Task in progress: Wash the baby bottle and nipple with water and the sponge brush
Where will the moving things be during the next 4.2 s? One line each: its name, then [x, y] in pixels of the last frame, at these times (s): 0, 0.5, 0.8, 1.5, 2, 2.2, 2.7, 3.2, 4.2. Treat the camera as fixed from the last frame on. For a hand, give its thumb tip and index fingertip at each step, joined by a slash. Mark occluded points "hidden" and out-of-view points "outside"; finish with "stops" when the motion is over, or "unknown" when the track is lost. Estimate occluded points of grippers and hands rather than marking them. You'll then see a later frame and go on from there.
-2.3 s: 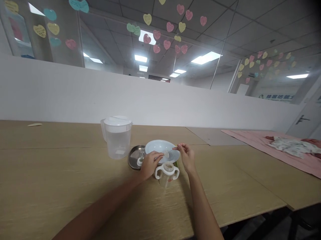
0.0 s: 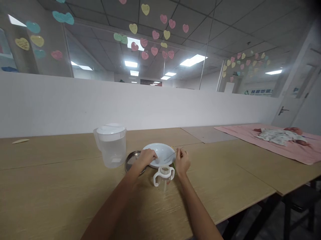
clear silicone nipple: hidden [154, 139] [159, 143] [165, 154] [164, 166] [166, 166] [166, 166] [166, 166] hidden
thin cleaning brush: [171, 155] [158, 160] [158, 160] [158, 160] [158, 160] [158, 160] [158, 160] [158, 160] hidden
white bottle collar ring: [139, 168] [139, 168] [139, 168] [139, 168] [139, 168] [139, 168] [140, 168] [137, 166] [174, 159]
left hand: [157, 157]/[158, 158] [156, 141]/[157, 142] [163, 146]/[163, 146] [168, 159]/[169, 161] [157, 164]/[161, 165] [142, 162]/[145, 162] [143, 165]/[140, 162] [139, 162]/[138, 162] [170, 167]/[173, 171]
right hand: [179, 148]/[177, 152] [176, 151]/[174, 156] [176, 152]/[173, 157] [177, 154]/[174, 158] [175, 155]/[173, 157] [174, 155]/[174, 155] [177, 153]/[175, 157] [179, 154]/[176, 156] [168, 154]/[169, 148]

